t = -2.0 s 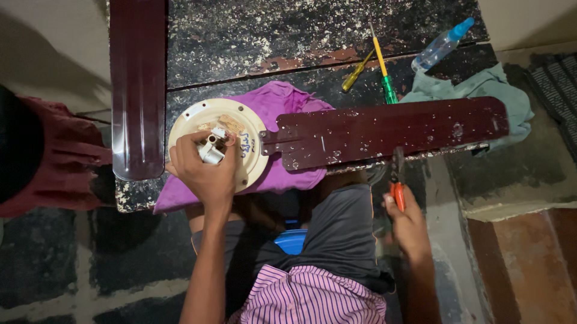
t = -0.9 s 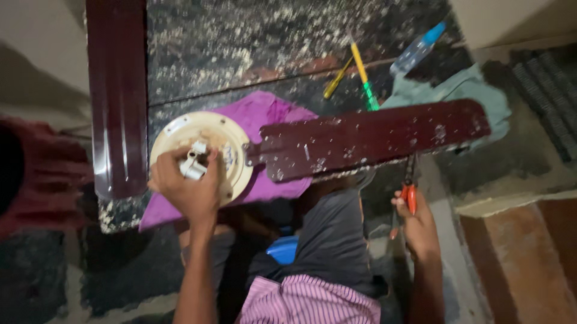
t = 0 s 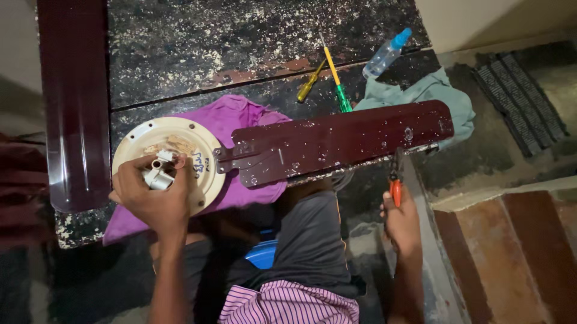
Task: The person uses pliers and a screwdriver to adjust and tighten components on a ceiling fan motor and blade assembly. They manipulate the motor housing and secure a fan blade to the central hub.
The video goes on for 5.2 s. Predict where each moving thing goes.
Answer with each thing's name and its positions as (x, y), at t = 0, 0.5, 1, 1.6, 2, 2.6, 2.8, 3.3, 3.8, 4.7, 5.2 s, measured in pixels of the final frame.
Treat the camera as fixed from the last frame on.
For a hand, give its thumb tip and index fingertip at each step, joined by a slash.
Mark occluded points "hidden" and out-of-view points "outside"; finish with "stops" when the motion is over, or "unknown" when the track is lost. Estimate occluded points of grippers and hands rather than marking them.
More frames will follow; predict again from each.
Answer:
cream ceiling fan motor with attached maroon blade: (173, 166) (175, 164) (171, 173) (164, 172) stops
orange-handled pliers: (395, 184) (387, 186) (370, 199) (288, 235) (266, 237) (264, 245) (258, 243) (245, 215) (243, 220) (250, 224) (254, 233)
left hand: (188, 158)/(157, 162) (189, 158)/(161, 165) (187, 164)/(156, 164) (180, 165)/(151, 166) stops
right hand: (385, 192)/(387, 182) (380, 196)/(381, 189) (358, 200)/(357, 192) (286, 250)/(281, 243) (269, 251)/(263, 232) (268, 257)/(259, 240) (265, 257)/(254, 239) (248, 230)/(241, 212) (243, 232)/(237, 214) (248, 251)/(244, 220) (259, 260)/(243, 224)

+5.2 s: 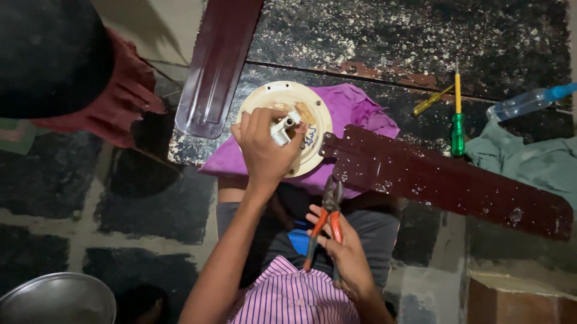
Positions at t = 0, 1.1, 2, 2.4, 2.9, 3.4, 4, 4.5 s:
orange-handled pliers: (328, 216) (410, 234) (522, 247) (528, 257) (526, 258) (526, 256) (519, 253) (496, 234)
left hand: (304, 127)/(285, 116) (304, 126)/(282, 116) (302, 128)/(279, 116) (300, 130)/(277, 121) (297, 130)/(276, 122) (302, 130)/(279, 122) (301, 131)/(280, 121) (299, 131)/(276, 123)
right hand: (325, 242)/(320, 203) (399, 264)/(404, 224) (508, 261)/(519, 234) (513, 270)/(525, 246) (512, 273)/(519, 249) (514, 274)/(522, 247) (512, 261)/(513, 244) (486, 255)/(483, 242)

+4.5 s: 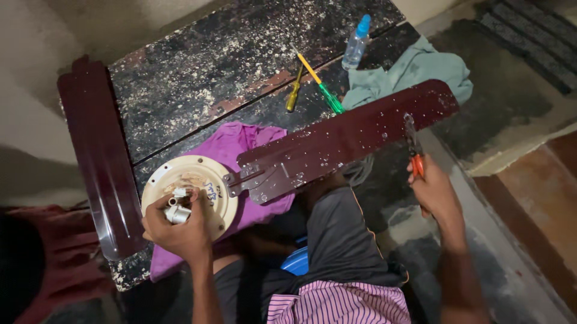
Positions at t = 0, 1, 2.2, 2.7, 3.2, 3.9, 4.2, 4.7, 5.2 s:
cream ceiling fan motor with attached maroon blade: (192, 200) (195, 201) (194, 200) (192, 201) (189, 203) (185, 206) stops
orange-handled pliers: (416, 157) (391, 176) (355, 187) (322, 208) (324, 214) (300, 227) (306, 223) stops
left hand: (200, 191)/(175, 199) (203, 189)/(177, 197) (203, 190)/(178, 198) (203, 190)/(177, 198) (202, 191)/(178, 196) (200, 194)/(175, 198) (199, 196)/(174, 199) (196, 195)/(174, 200) (208, 203)/(170, 195)
right hand: (420, 179)/(412, 169) (394, 191)/(389, 166) (366, 201)/(354, 179) (331, 224)/(320, 199) (326, 226)/(317, 211) (308, 240)/(292, 223) (313, 236)/(299, 213) (311, 237)/(298, 216) (314, 236)/(300, 223)

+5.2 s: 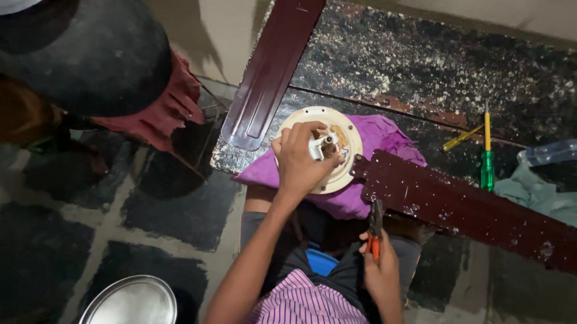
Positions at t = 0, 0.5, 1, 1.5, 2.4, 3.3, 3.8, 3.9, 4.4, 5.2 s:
orange-handled pliers: (374, 236) (378, 234) (378, 236) (376, 236) (371, 246) (370, 250) (421, 234) (426, 232) (471, 211) (489, 221)
left hand: (340, 160)/(323, 131) (283, 140)/(292, 143) (292, 127)/(289, 129) (332, 173)/(329, 137) (282, 149)/(311, 119) (313, 155)/(319, 133) (317, 156)/(320, 134) (316, 157)/(319, 134) (312, 159)/(307, 128) (285, 191)/(256, 171)
right hand: (370, 253)/(367, 233) (373, 254)/(371, 230) (373, 252)/(372, 228) (371, 250)/(371, 224) (367, 259)/(363, 237) (365, 265)/(361, 244) (414, 247)/(430, 213) (429, 243)/(433, 212) (485, 238)/(480, 203) (482, 124)/(514, 138)

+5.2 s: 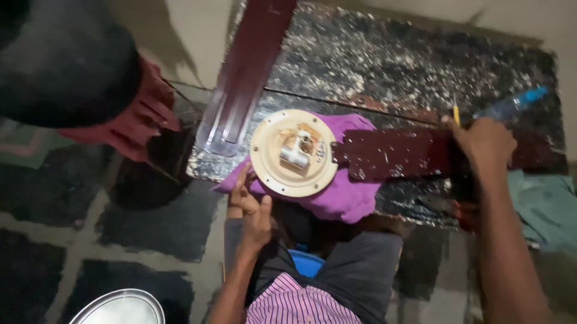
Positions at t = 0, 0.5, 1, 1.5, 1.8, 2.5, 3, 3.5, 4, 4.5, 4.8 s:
cream ceiling fan motor with attached maroon blade: (294, 153) (292, 155) (292, 157) (293, 158) (296, 155) (291, 159) (291, 159) (283, 165) (284, 157) stops
green-handled screwdriver with yellow shaft: (457, 117) (440, 101) (448, 83) (484, 101) (495, 145) (316, 256) (349, 273) (242, 316) hidden (104, 314) (160, 251)
left hand: (269, 194)/(238, 176) (283, 198)/(231, 166) (284, 197)/(219, 167) (280, 194)/(249, 155) (280, 191)/(251, 150) (299, 224)/(294, 205) (319, 216)/(323, 212) (320, 211)/(268, 174) (311, 200)/(272, 165) (298, 191)/(272, 159) (277, 146)/(281, 136)
right hand: (448, 124)/(477, 136) (447, 106)/(469, 107) (462, 85)/(466, 91) (529, 78)/(523, 83) (523, 128)/(524, 131) (341, 253)/(339, 235) (407, 275)/(406, 235) (421, 210)/(385, 210) (409, 177)/(383, 195) (397, 172)/(372, 180) (390, 144)/(373, 145)

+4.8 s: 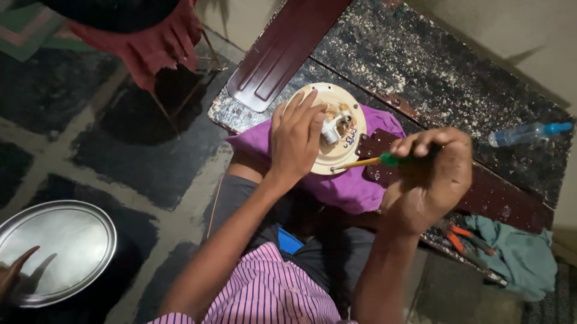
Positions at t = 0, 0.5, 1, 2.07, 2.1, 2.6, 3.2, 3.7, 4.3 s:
green-handled screwdriver with yellow shaft: (383, 160) (386, 167) (390, 167) (394, 166) (392, 168) (368, 176) (375, 177) (374, 171) (377, 170)
left hand: (320, 117)/(323, 108) (338, 127)/(326, 110) (336, 127)/(326, 112) (324, 113)/(322, 100) (320, 110)/(322, 97) (321, 113)/(326, 96) (322, 117)/(326, 91) (344, 160)/(366, 152) (363, 173)/(371, 163)
right hand: (463, 148)/(440, 144) (491, 151)/(442, 184) (473, 146)/(447, 183) (503, 149)/(458, 170) (503, 148)/(455, 173) (423, 176)/(417, 193) (447, 174)/(434, 198) (434, 147)/(392, 155) (384, 150)/(417, 114)

